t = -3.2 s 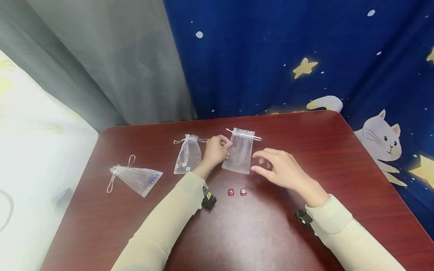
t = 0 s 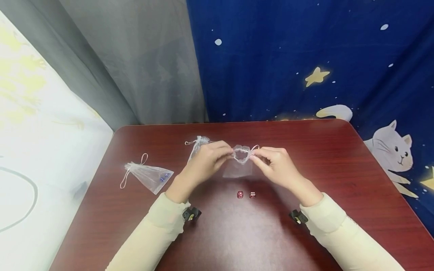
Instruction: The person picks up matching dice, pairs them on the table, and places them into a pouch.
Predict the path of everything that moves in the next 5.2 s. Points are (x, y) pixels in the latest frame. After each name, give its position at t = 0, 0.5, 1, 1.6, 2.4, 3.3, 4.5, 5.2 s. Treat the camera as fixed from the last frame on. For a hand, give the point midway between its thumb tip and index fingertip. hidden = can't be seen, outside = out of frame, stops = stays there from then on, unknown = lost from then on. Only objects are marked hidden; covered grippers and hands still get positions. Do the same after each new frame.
red die: (240, 194) (240, 194) (240, 194) (240, 193) (239, 192) (242, 164) (231, 178) (230, 179)
right hand: (246, 157) (250, 157) (240, 176) (235, 193) (235, 194) (237, 167) (238, 156) (256, 165)

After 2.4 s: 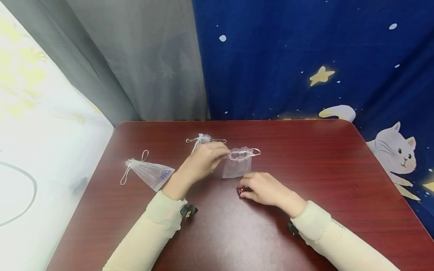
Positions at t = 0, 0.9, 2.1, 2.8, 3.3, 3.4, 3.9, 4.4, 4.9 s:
red die: (241, 191) (245, 164) (233, 178) stops
right hand: (237, 193) (240, 166) (241, 155) (259, 164) (255, 173) (254, 175) (250, 184) (248, 190) (248, 194)

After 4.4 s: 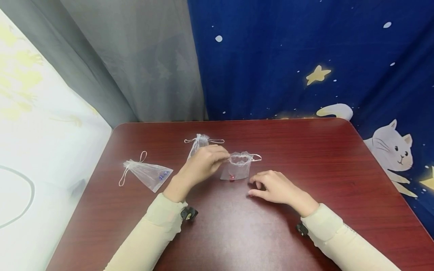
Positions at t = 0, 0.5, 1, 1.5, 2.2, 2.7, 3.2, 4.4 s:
red die: (232, 178) (232, 178) (231, 178) (229, 178) (229, 178) (233, 179) (230, 178) (242, 174)
red die: (251, 194) (251, 191) (253, 187) (259, 170) (260, 154) (249, 154) (242, 169) (247, 173)
right hand: (246, 189) (247, 194) (248, 190) (254, 174) (255, 157) (245, 158) (244, 159) (269, 163)

